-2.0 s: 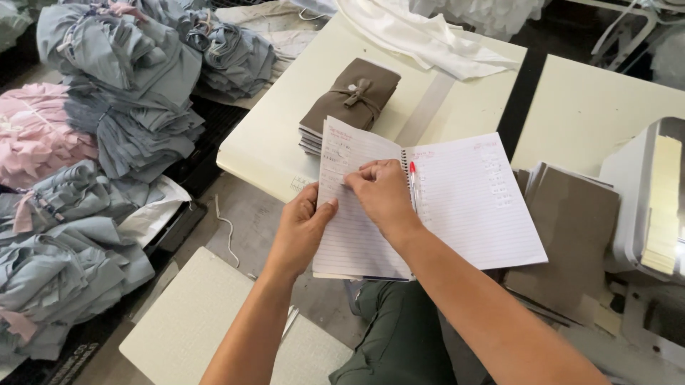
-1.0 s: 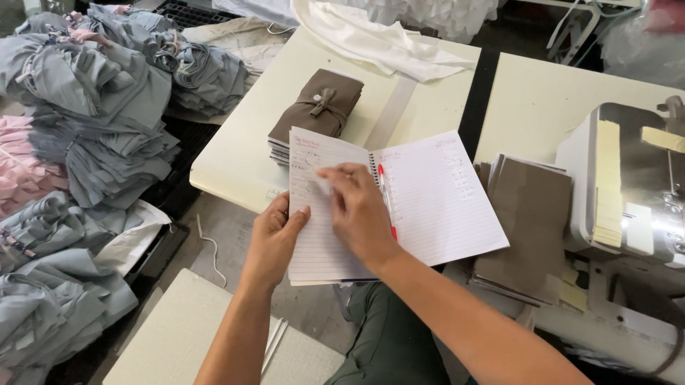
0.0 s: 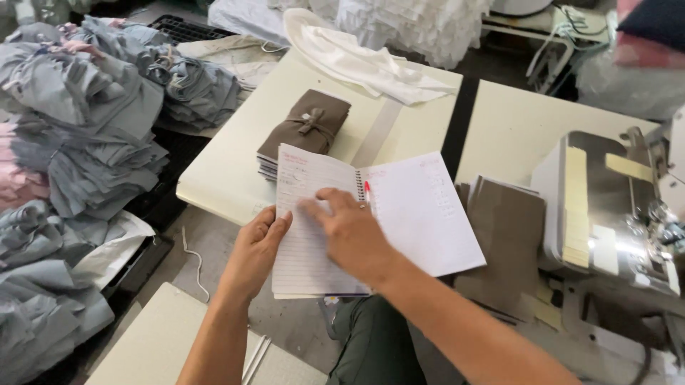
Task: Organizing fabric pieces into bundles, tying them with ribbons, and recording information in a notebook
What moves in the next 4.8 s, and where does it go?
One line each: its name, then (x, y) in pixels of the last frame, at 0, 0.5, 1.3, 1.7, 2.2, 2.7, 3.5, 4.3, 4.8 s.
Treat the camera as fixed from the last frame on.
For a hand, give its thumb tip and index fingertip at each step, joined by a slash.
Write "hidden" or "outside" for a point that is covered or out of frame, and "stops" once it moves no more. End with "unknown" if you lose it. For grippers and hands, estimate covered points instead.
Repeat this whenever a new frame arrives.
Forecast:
small white sticker: (305, 117) (305, 117) hidden hidden (312, 133) (306, 222) (300, 237) (310, 221) (298, 216)
left hand: (286, 213)/(296, 206) (285, 122)/(290, 110) (296, 128)/(298, 117) (294, 127)/(297, 117) (263, 125)/(265, 109) (275, 231)/(263, 214) (287, 235)/(282, 242) (270, 213)/(259, 201) (273, 229)/(272, 208)
right hand: (331, 222)/(304, 204) (313, 119)/(310, 113) (313, 117)/(309, 115) (312, 113)/(309, 114) (314, 130)/(322, 131) (309, 221)/(320, 224) (308, 233)/(312, 234) (308, 223)/(313, 226) (300, 218)/(307, 222)

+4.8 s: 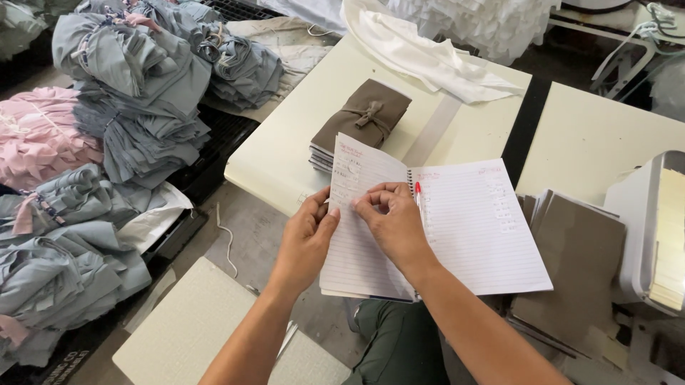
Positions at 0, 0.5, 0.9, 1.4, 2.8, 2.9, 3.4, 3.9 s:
spiral notebook: (428, 229) (426, 228) (425, 227) (421, 225) (420, 226) (418, 226) (440, 226) (456, 218)
left hand: (328, 213)/(326, 191) (346, 211)/(331, 184) (343, 209)/(334, 183) (344, 205)/(339, 171) (335, 197)/(345, 180) (331, 193)/(344, 181) (367, 229)/(391, 199) (450, 281)/(485, 253)
right hand: (354, 205)/(360, 210) (354, 209)/(359, 212) (361, 210)/(363, 204) (367, 204)/(346, 173) (372, 227)/(350, 188) (375, 233)/(349, 192) (512, 227)/(521, 198) (561, 228)/(549, 200)

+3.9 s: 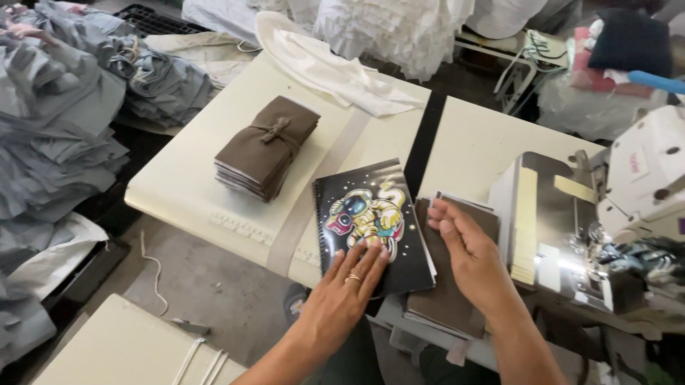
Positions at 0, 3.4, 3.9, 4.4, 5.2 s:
brown fabric piece: (444, 273) (444, 273) (444, 273) (460, 253) (466, 275)
left hand: (361, 286)/(386, 255) (459, 318)/(480, 298) (457, 328)/(478, 310) (463, 308)/(483, 301) (493, 350)/(508, 337)
right hand: (443, 226)/(435, 201) outside (507, 359)/(500, 331) (510, 362)/(504, 333) (509, 334)/(507, 306)

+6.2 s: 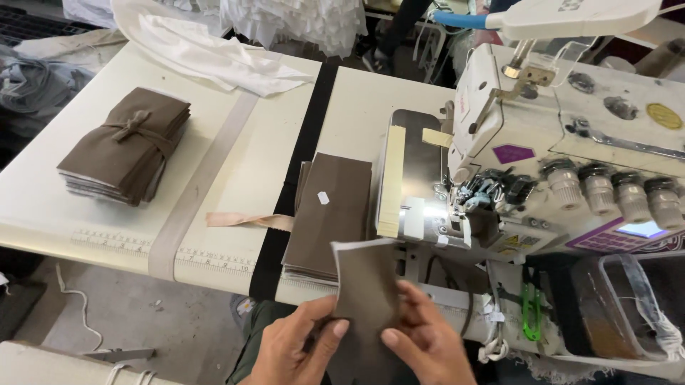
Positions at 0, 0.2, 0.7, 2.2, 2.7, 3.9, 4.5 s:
brown fabric piece: (366, 305) (432, 306) (432, 294) (436, 286) (436, 285) (428, 280) (427, 276)
left hand: (341, 325)/(344, 304) (386, 309)/(375, 254) (406, 288)/(412, 255) (410, 271)/(402, 226) (416, 258)/(407, 230) (389, 242)/(402, 225) (400, 274)/(421, 241)
right hand: (390, 332)/(398, 284) (447, 324)/(482, 276) (462, 303)/(473, 267) (469, 286)/(473, 260) (468, 288)/(471, 261) (450, 286)/(454, 259) (440, 312)/(447, 284)

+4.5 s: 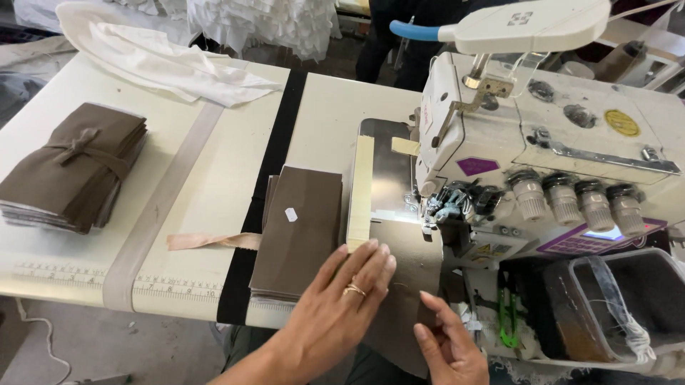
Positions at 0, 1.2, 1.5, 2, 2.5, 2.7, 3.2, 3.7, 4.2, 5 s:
brown fabric piece: (404, 291) (406, 283) (406, 279) (406, 272) (406, 272) (405, 273) (406, 275) (407, 264) (407, 247) (403, 219)
left hand: (374, 294)/(394, 259) (387, 287)/(393, 251) (386, 278)/(391, 244) (367, 297)/(393, 262) (383, 323)/(354, 263) (380, 354)/(380, 299) (378, 347)/(390, 325) (372, 333)/(388, 310) (372, 311)/(389, 292) (371, 276)/(391, 259)
right hand: (418, 327)/(425, 296) (417, 332)/(415, 309) (419, 325)/(418, 305) (414, 346)/(413, 318) (411, 339)/(412, 328) (415, 338)/(411, 330) (421, 345)/(414, 340) (423, 330)/(415, 327) (426, 311)/(419, 307) (436, 283)/(424, 275)

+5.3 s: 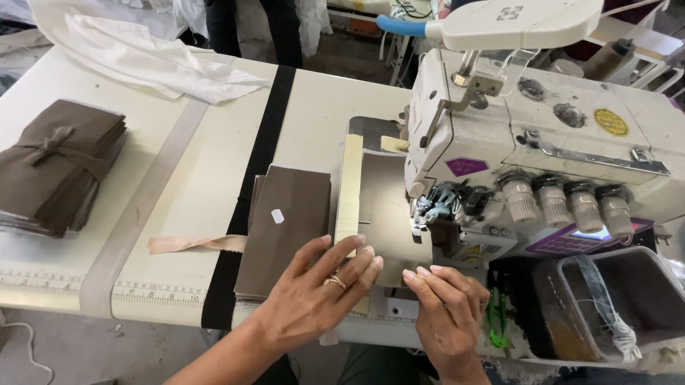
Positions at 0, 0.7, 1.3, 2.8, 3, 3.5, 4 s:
brown fabric piece: (387, 219) (387, 213) (387, 207) (384, 191) (385, 186) (385, 176) (387, 164)
left hand: (362, 279)/(379, 261) (385, 301)/(391, 260) (372, 280)/(394, 255) (389, 283)/(390, 249) (387, 274)/(390, 241) (395, 253)/(389, 229) (394, 227)/(387, 215)
right hand: (420, 279)/(410, 274) (417, 280)/(408, 273) (419, 275)/(410, 270) (410, 271)/(414, 250) (410, 269)/(416, 248) (399, 312)/(406, 293) (390, 321)/(389, 302)

